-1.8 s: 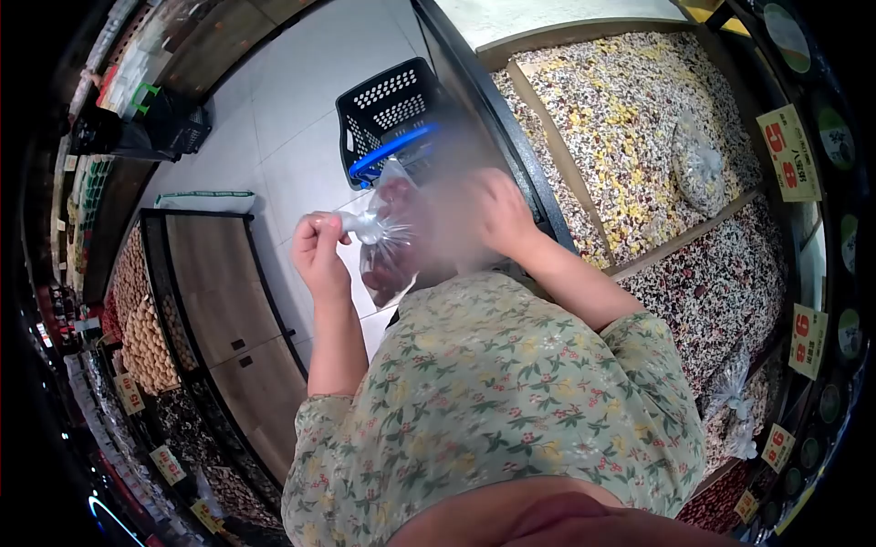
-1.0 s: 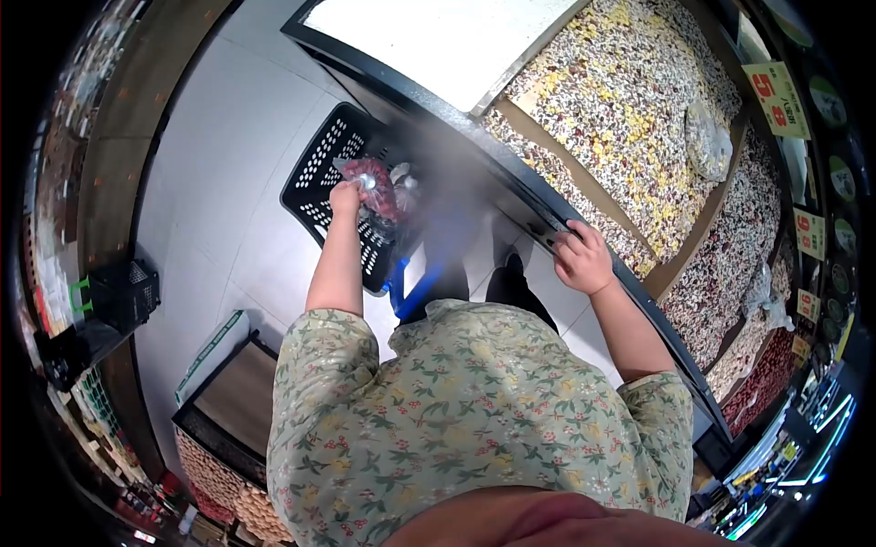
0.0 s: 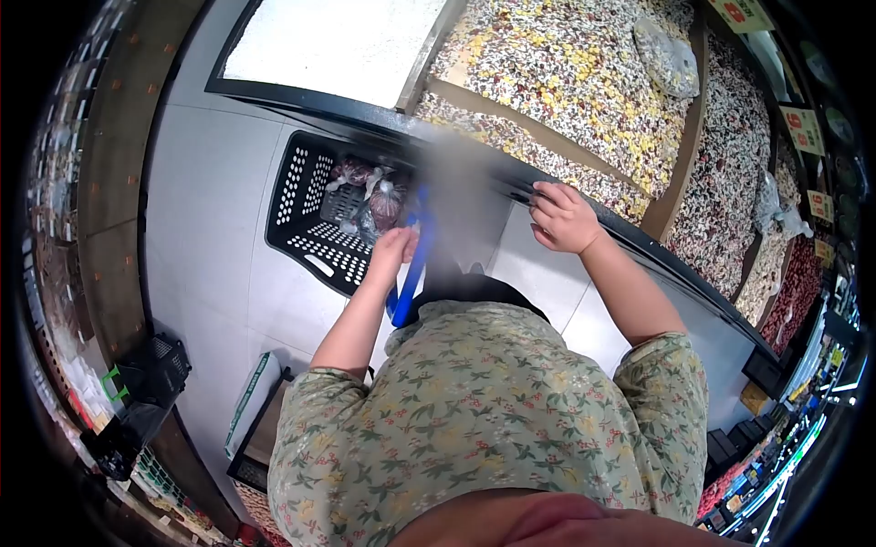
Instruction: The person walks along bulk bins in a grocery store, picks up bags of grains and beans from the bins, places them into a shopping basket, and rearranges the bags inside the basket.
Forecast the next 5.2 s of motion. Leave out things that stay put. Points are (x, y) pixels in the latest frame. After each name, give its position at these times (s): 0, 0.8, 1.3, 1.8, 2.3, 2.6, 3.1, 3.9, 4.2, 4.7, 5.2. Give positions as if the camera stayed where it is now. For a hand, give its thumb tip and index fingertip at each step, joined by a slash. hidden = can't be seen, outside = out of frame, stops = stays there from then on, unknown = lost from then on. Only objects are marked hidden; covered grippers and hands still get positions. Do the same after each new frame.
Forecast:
black shopping basket with blue handle: (342, 212) (343, 223) (350, 238) (375, 273) (412, 289) (442, 291) (515, 306) (583, 325) (590, 318) (602, 315) (607, 311)
left hand: (407, 231)/(415, 236) (401, 331)/(388, 323) (377, 382)/(371, 368) (292, 391)/(300, 392) (301, 353)/(305, 351) (344, 347)/(348, 344) (451, 335)/(452, 332) (592, 276)/(614, 264) (647, 93)/(655, 74) (671, 65)/(671, 36) (694, 48)/(687, 32)
right hand: (539, 226)/(536, 210) (577, 299)/(576, 293) (544, 375)/(544, 375) (431, 397)/(435, 388) (457, 400)/(461, 395) (455, 395)/(459, 389) (465, 396)/(471, 378) (555, 372)/(576, 359) (568, 360)/(578, 354) (583, 357)/(591, 354) (593, 356)/(599, 356)

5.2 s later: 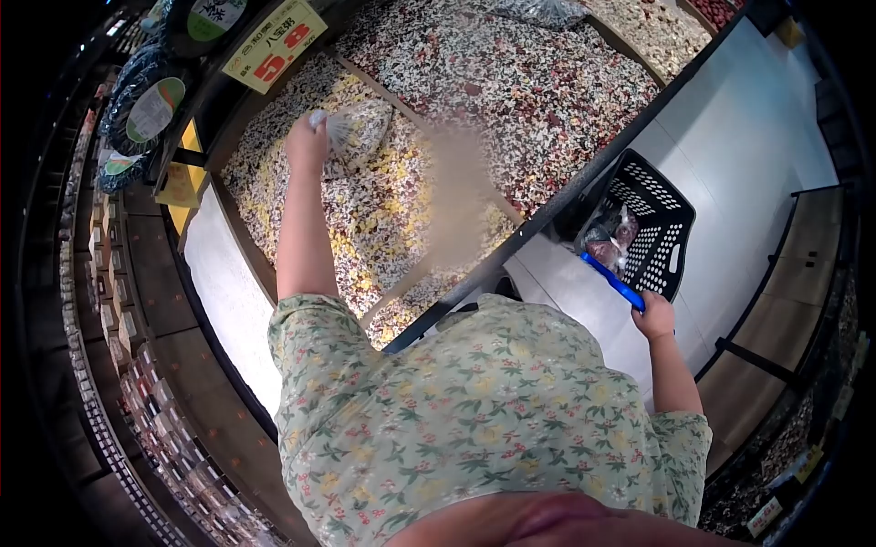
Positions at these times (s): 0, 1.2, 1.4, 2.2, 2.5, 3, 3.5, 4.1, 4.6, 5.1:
black shopping basket with blue handle: (634, 230) (685, 237) (692, 234) (681, 222) (686, 214) (694, 185) (693, 177) (707, 168) (728, 174) (737, 183)
clear bag of yellow mixed grains: (355, 134) (684, 202) (672, 218) (653, 211) (656, 188) (656, 188) (656, 188) (656, 188) (656, 188) hidden
clear bag of dark mixed grains: (541, 11) (541, 11) (541, 11) (541, 11) (541, 11) (541, 11) (556, 18) (552, 6) (655, 21) (724, 159)
left hand: (325, 118)/(313, 116) (689, 191)/(682, 191) (682, 204)/(674, 202) (639, 208)/(636, 209) (636, 228)/(630, 229) (673, 110)/(674, 104) (555, 10)/outside outside outside (755, 132)/(746, 132)
right hand: (637, 309)/(642, 300) (635, 305)/(635, 292) (643, 303)/(640, 287) (648, 290)/(642, 281) (652, 278)/(645, 268) (661, 252)/(667, 236) (680, 248)/(685, 243) (699, 234)/(702, 231) (705, 224)/(707, 219) (707, 218)/(710, 214)

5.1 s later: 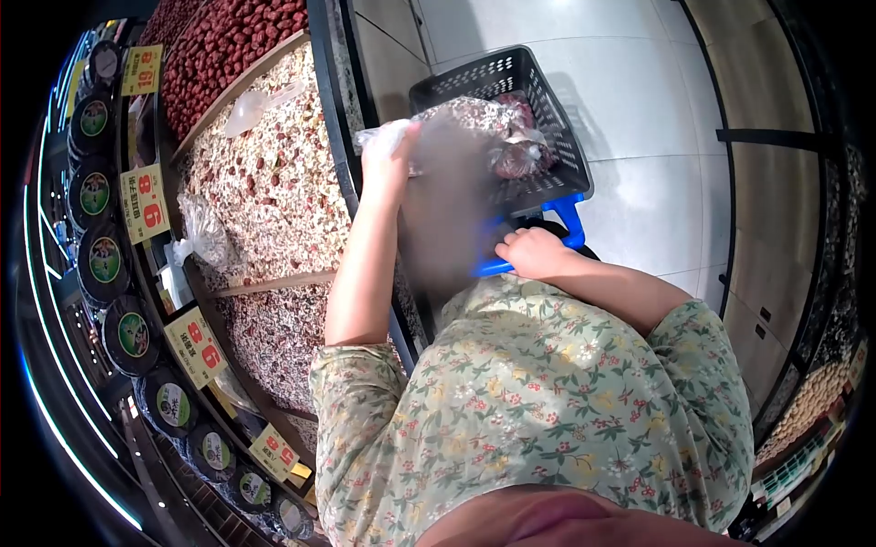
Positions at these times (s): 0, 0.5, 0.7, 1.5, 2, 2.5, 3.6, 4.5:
black shopping basket with blue handle: (504, 134) (501, 114) (497, 111) (457, 106) (429, 120) (419, 110) (469, 49) (483, 32)
clear bag of dark mixed grains: (463, 123) (475, 111) (477, 107) (477, 112) (477, 112) hidden hidden hidden
clear bag of pale mixed grains: (204, 232) (204, 232) (204, 232) (204, 232) (204, 232) (201, 226) (413, 20) outside
left hand: (417, 126)/(417, 126) (464, 107)/(455, 112) (462, 111)/(457, 113) (416, 116)/(434, 113) (190, 252)/(186, 259) (200, 232)/(198, 239) (381, 36)/(377, 18) (417, 15)/(414, 10)
right hand: (512, 272)/(511, 255) (507, 271)/(502, 251) (506, 271)/(500, 248) (485, 248)/(484, 228) (478, 223)/(479, 206) (473, 200)/(476, 186) (472, 162)/(475, 150) (473, 156)/(471, 140)

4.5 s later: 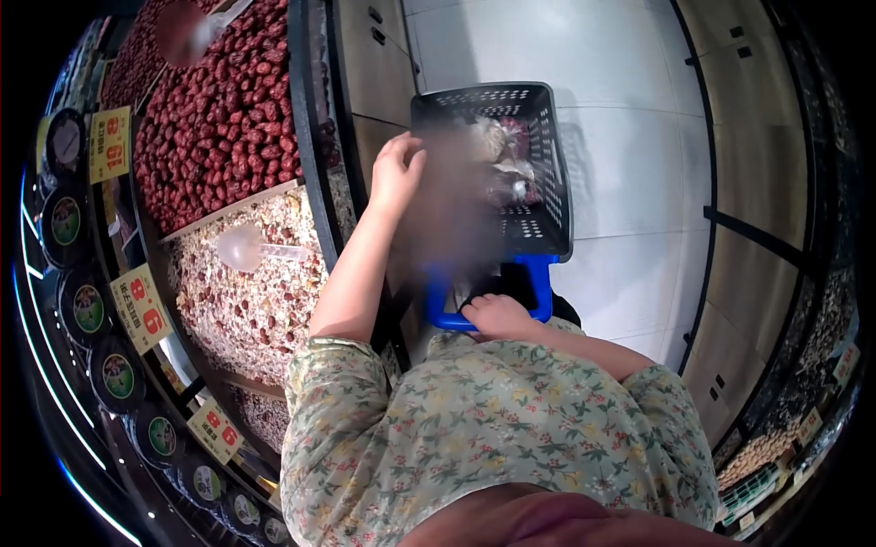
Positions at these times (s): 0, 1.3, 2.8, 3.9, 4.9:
black shopping basket with blue handle: (493, 172) (453, 33) outside outside outside
left hand: (419, 154)/(415, 143) (323, 158)/(327, 151) (334, 164)/(334, 157) outside outside
right hand: (474, 334)/(472, 317) (443, 109)/(448, 94) outside outside outside

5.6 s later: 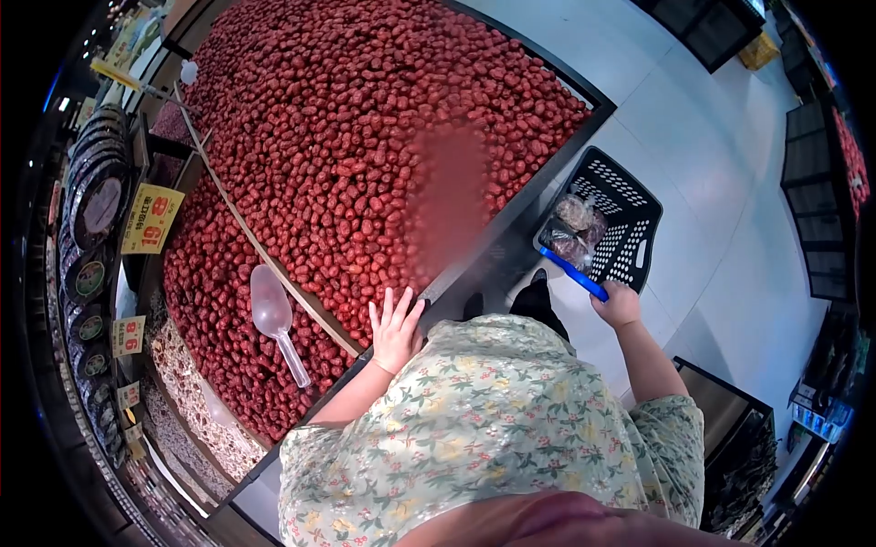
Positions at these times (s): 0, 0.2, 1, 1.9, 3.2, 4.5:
black shopping basket with blue handle: (600, 222) (616, 203) (662, 131) (626, 90) (567, 32) outside
left hand: (417, 328)/(423, 299) (467, 277)/(470, 243) (596, 144)/(596, 118) (590, 152)/(596, 124) (608, 128)/(600, 105) (576, 59)/(566, 52)
right hand: (595, 296)/(604, 294) (614, 272)/(622, 271) (660, 184)/(666, 181) (697, 158)/(697, 149) (636, 62)/(629, 58) (569, 12)/(565, 8)

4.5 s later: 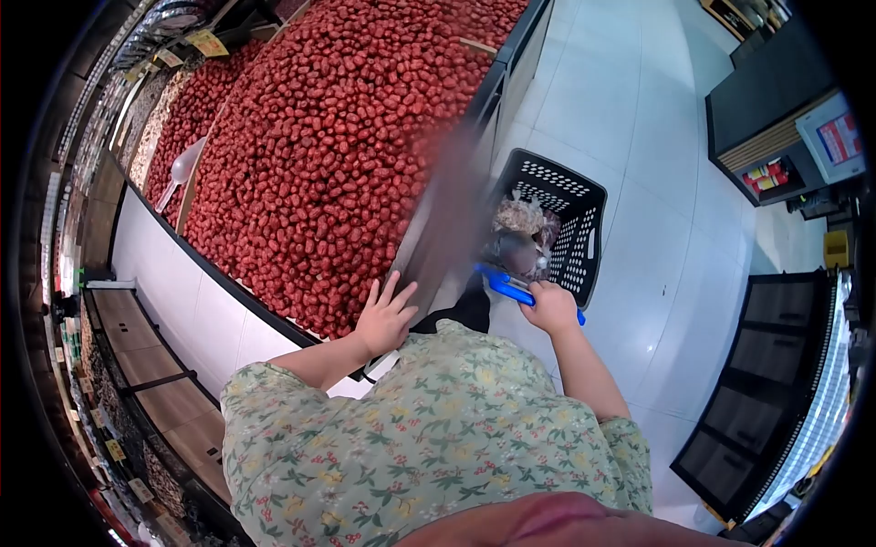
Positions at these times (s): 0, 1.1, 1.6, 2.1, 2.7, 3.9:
black shopping basket with blue handle: (543, 227) (556, 123) (585, 94) (605, 75) (602, 65) (585, 29)
left hand: (404, 325)/(414, 312) (405, 324)/(412, 310) (440, 209)/(445, 193) (522, 63)/(519, 56) (531, 56)/(528, 48) (518, 64)/(522, 56)
right hand: (525, 303)/(534, 295) (574, 167)/(581, 163) (589, 125)/(595, 122) (598, 99)/(601, 94) (604, 97)/(608, 94) (613, 61)/(616, 58)

